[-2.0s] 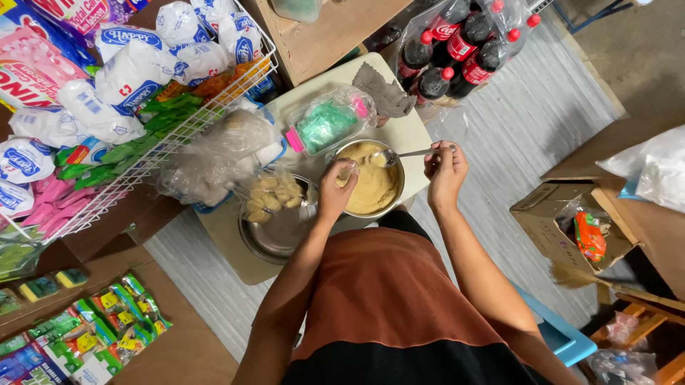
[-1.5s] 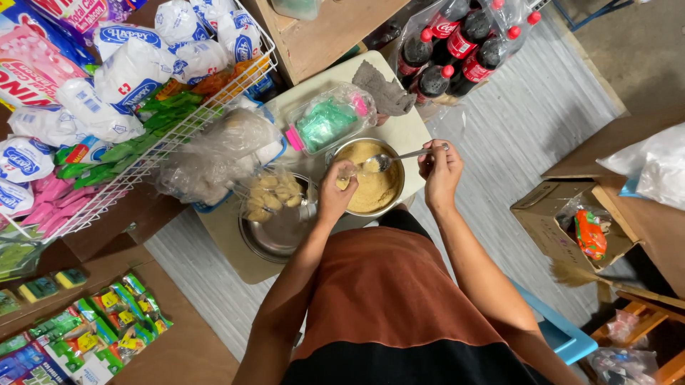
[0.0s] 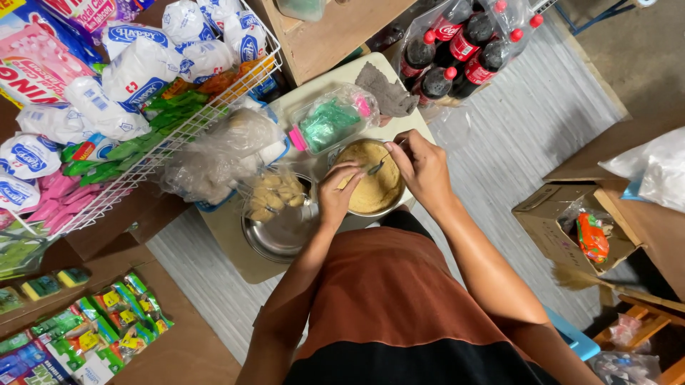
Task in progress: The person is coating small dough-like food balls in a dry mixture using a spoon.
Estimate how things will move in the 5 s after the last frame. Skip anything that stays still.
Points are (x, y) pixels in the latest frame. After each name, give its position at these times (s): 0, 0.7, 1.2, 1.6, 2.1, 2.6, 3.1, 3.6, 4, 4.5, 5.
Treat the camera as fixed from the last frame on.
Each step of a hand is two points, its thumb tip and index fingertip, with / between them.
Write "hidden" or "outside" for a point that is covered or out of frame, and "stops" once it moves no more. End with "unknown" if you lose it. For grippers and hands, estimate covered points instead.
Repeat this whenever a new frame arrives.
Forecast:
metal spoon: (383, 160) (396, 155) (387, 172) (393, 173) (393, 173) (393, 173) (393, 173) (395, 171) (424, 163) (424, 152) (387, 163)
small clear plastic bag: (349, 176) (344, 173) (343, 167) (362, 166) (364, 168) stops
left hand: (361, 175)/(357, 169) (356, 169)/(345, 161) (351, 161)/(347, 156) (359, 164)/(353, 159) (354, 160)/(352, 155) (377, 177)/(365, 155) stops
right hand: (387, 146)/(398, 145) (424, 143)/(417, 149) (399, 164)/(399, 164) (374, 167)/(378, 169) (380, 170)/(384, 172) (387, 170)/(389, 173) (406, 166)/(410, 160) (403, 166)/(398, 167) (446, 155)/(436, 157) (458, 137)/(447, 141) (401, 161)/(401, 156)

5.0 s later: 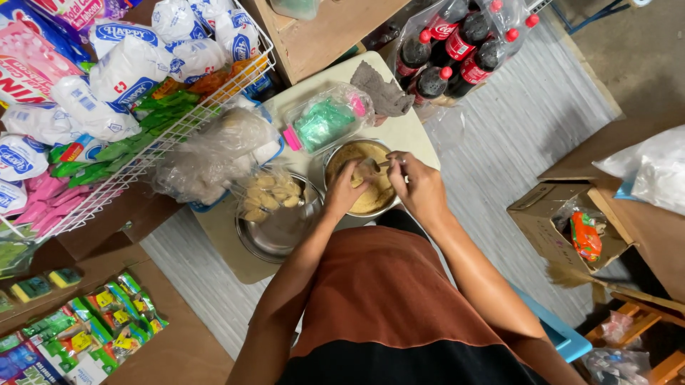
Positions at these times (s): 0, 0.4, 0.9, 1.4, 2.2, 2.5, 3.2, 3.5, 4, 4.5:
metal spoon: (383, 164) (415, 158) (428, 153) (401, 162) (409, 164) (402, 166) (395, 174) (402, 173) (409, 168) (424, 174)
small clear plastic bag: (362, 172) (361, 170) (340, 170) (339, 153) (317, 174) (274, 206) (275, 195) (289, 192) hidden hidden
left hand: (370, 180)/(362, 158) (371, 176)/(360, 159) (340, 168)/(348, 160) (339, 153)/(350, 143) (324, 174)/(333, 167) (277, 203)/(281, 199) (271, 191)/(270, 187) (275, 179)/(274, 172) (338, 140)/(331, 129) (331, 127)/(330, 127)
right hand: (397, 161)/(397, 156) (440, 154)/(433, 152) (474, 143)/(461, 146) (426, 159)/(420, 159) (438, 155)/(429, 156) (442, 149)/(432, 151) (435, 152)/(426, 155) (429, 157)/(422, 158) (410, 166)/(416, 156) (436, 164)/(442, 155)

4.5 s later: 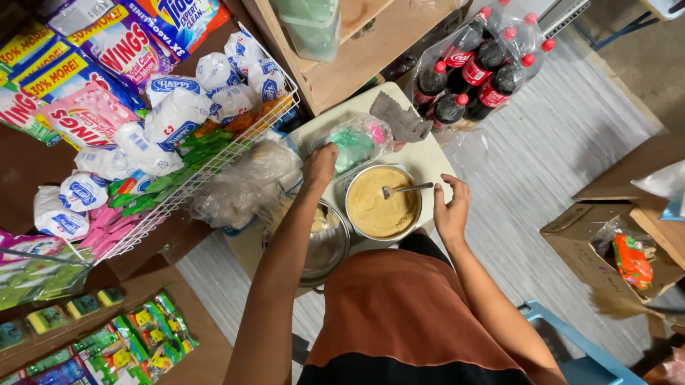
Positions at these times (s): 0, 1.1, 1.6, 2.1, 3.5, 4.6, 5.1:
small clear plastic bag: (319, 148) (367, 161) (443, 153) (468, 153) (440, 173) (480, 165) (470, 156)
left hand: (336, 153)/(336, 153) (358, 176)/(353, 166) (346, 180)/(348, 177) (346, 180)/(348, 185) (396, 196)/(399, 197) (381, 200)/(384, 201) (362, 186)/(366, 192)
right hand: (437, 186)/(443, 177) (385, 158)/(382, 151) (440, 156)/(434, 151) (456, 158)/(455, 155) (451, 168)/(446, 163) (464, 166)/(461, 169) (454, 166)/(453, 166)

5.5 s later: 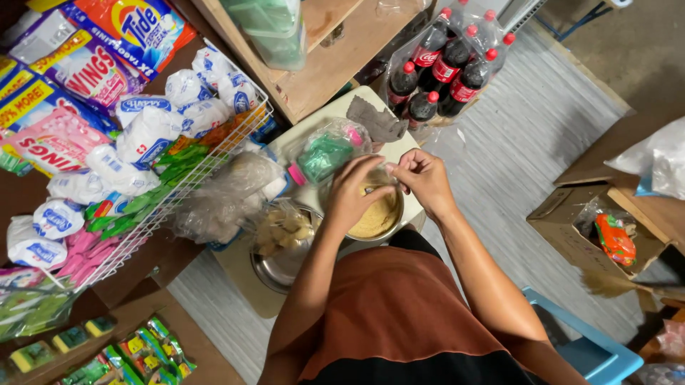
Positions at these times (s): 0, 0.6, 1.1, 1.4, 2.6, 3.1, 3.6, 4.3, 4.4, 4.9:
metal spoon: (374, 190) (374, 190) hidden hidden hidden (380, 186) (377, 183) (377, 188) (382, 185) (412, 163)
small clear plastic bag: (383, 173) (376, 178) (371, 184) (370, 187) (358, 185) (328, 196) (329, 195) (332, 195) (332, 195) (337, 189)
left hand: (392, 188)/(379, 157) (370, 181)/(365, 173) (372, 197)/(367, 187) (362, 202)/(357, 192) (361, 195)/(352, 180) (339, 191)/(328, 185) (341, 190)/(328, 184) (343, 191)/(329, 185) (345, 191)/(331, 185) (348, 185)/(340, 179)
right hand: (391, 165)/(402, 170) (387, 182)/(395, 164) (386, 185)/(388, 176) (383, 189)/(386, 179) (372, 194)/(371, 185) (390, 188)/(395, 178) (388, 178)/(390, 187) (386, 175)/(379, 183) (393, 172)/(386, 180) (444, 146)/(433, 154)

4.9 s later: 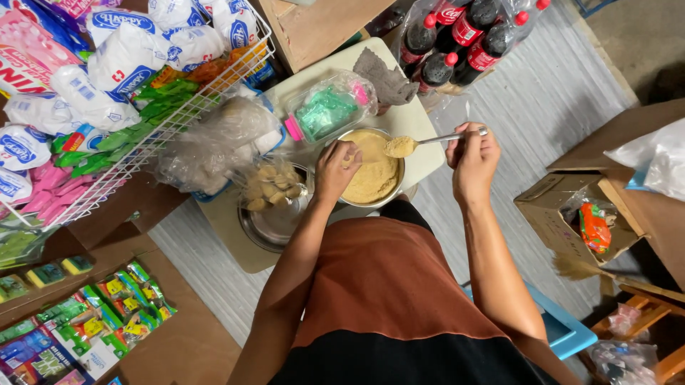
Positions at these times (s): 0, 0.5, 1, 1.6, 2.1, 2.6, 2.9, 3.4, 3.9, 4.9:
metal spoon: (433, 140) (429, 140) (379, 163) (436, 137) (390, 168) (408, 162) (428, 151) (417, 148) (412, 146) (422, 148)
left hand: (361, 155)/(353, 148) (360, 156)/(356, 150) (372, 168)/(365, 149) (363, 156)/(352, 148) (364, 159)/(353, 150) (363, 158)/(353, 151) (365, 161)/(356, 150) (367, 163)/(359, 152) (368, 170)/(359, 153) (362, 163)/(351, 152)
right hand: (474, 126)/(460, 133) (472, 125)/(457, 132) (389, 162)/(387, 159) (478, 134)/(463, 136) (399, 159)/(395, 163) (434, 152)/(423, 156) (466, 136)/(453, 143) (456, 133)/(442, 140) (448, 132)/(434, 139) (462, 141)/(448, 145)

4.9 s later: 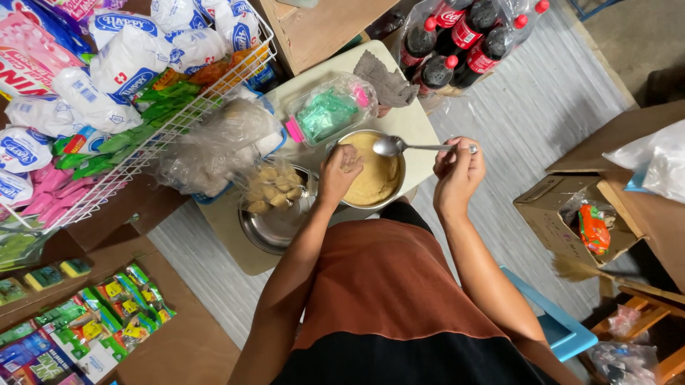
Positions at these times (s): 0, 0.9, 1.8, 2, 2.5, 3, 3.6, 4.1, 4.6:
metal spoon: (423, 148) (395, 166) (423, 143) (415, 142) (404, 148) (375, 160) (393, 162) (403, 157) (393, 173)
right hand: (463, 141)/(450, 144) (409, 156)/(400, 161) (462, 128)/(449, 135) (455, 125)/(441, 133) (431, 133)/(420, 140) (389, 155)/(384, 154) (420, 157)/(413, 159) (422, 148)/(417, 152) (395, 166)/(400, 164)

